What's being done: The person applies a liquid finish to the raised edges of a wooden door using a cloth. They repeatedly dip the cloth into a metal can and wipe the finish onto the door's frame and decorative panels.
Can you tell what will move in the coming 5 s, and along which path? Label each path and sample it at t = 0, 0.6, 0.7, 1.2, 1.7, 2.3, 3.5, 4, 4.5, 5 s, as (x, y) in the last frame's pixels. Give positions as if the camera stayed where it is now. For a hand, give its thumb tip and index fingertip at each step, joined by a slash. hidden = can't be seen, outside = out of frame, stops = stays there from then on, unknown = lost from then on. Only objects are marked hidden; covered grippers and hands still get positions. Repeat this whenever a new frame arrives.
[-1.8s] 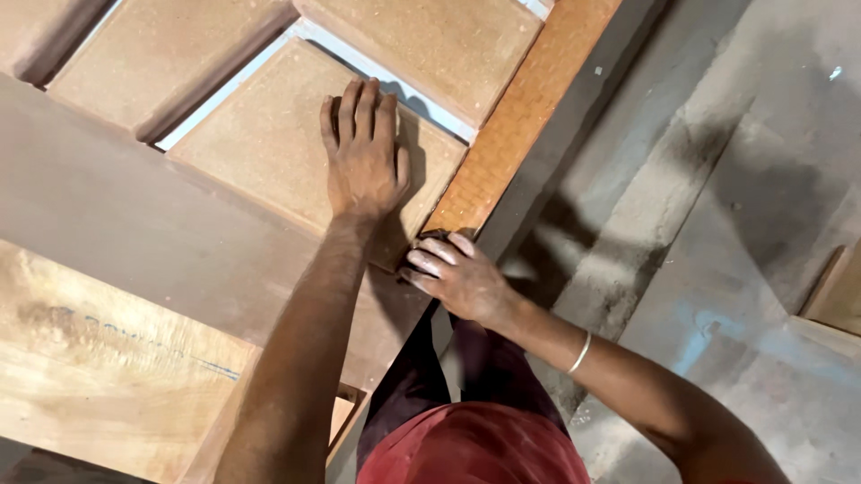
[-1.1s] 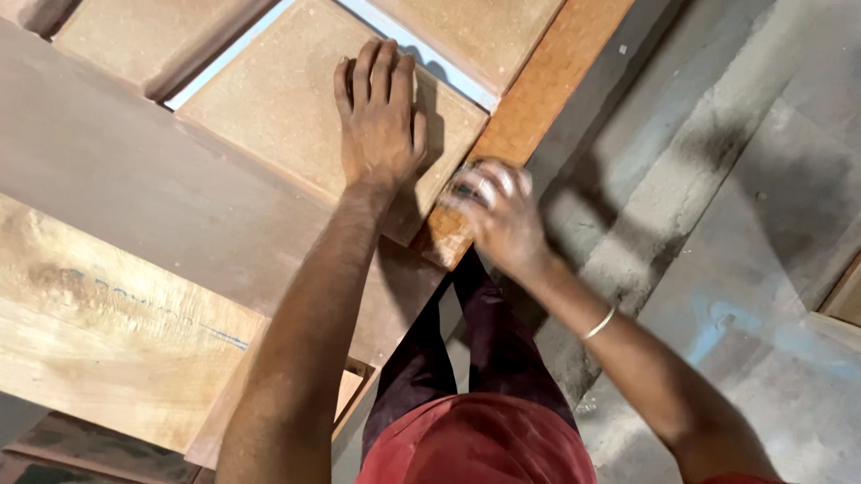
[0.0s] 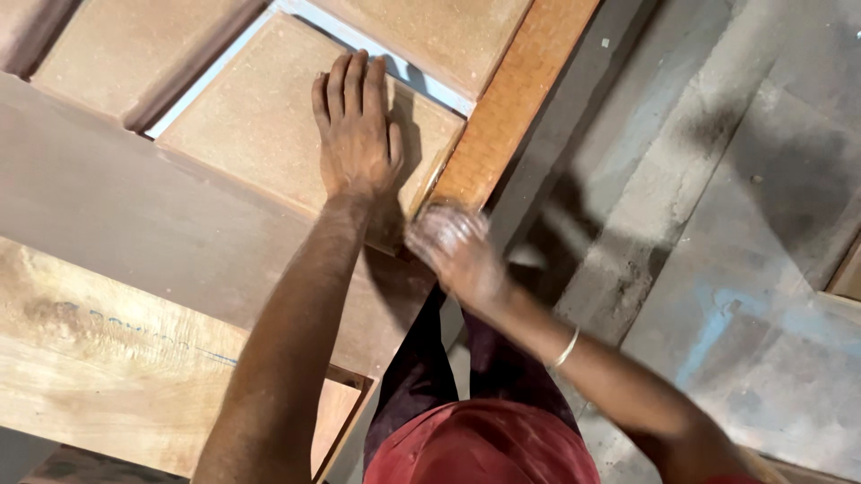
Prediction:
small dark finish-soaked cloth: (433, 219) (433, 267) (430, 265) (425, 249) (431, 256) (427, 246) (489, 200) (511, 162) (461, 206) (438, 238)
left hand: (386, 126)/(374, 60) (411, 128)/(396, 72) (413, 131)/(400, 77) (405, 126)/(389, 73) (407, 128)/(389, 75) (402, 123)/(382, 72) (402, 132)/(382, 78) (405, 124)/(378, 72) (404, 130)/(380, 78) (401, 125)/(374, 72)
right hand: (451, 208)/(431, 200) (449, 272)/(429, 257) (447, 283)/(434, 263) (422, 250)/(431, 233) (429, 261)/(436, 246) (422, 261)/(422, 246) (494, 199)/(502, 191) (512, 161)/(520, 166) (472, 237)/(458, 194) (444, 281)/(421, 264)

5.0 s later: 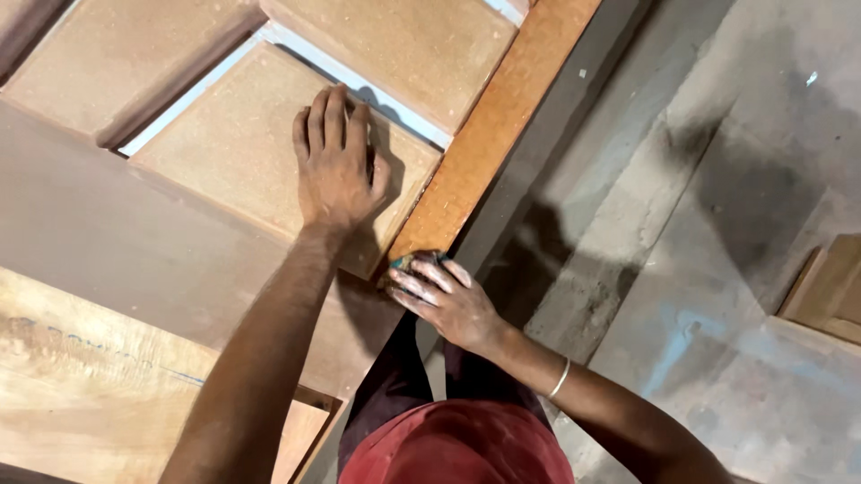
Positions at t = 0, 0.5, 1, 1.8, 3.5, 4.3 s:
small dark finish-soaked cloth: (414, 265) (531, 120) (495, 134) (531, 111) (533, 98) outside
left hand: (382, 158)/(358, 106) (385, 155)/(364, 104) outside outside outside outside
right hand: (419, 307)/(397, 290) (525, 125)/(534, 106) (492, 152)/(474, 112) (539, 133)/(530, 108) (576, 32)/(574, 37) outside

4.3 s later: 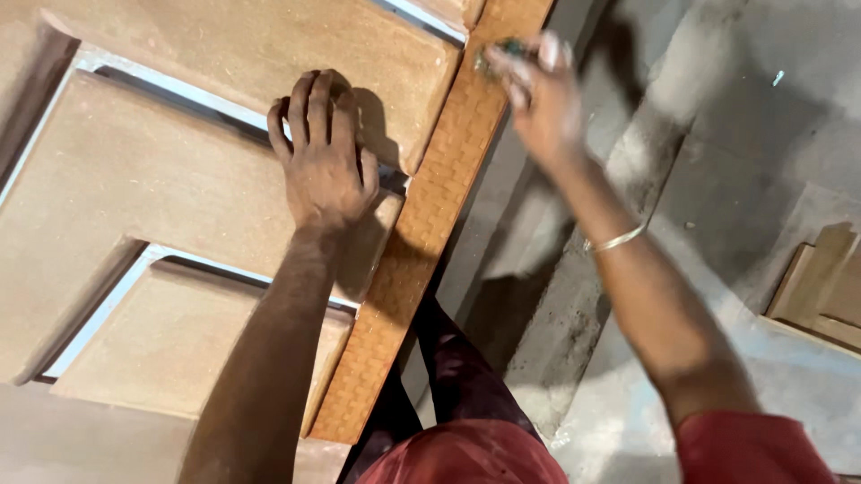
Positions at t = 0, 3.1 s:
left hand: (363, 152)/(344, 95) (382, 139)/(360, 81)
right hand: (507, 95)/(488, 67) outside

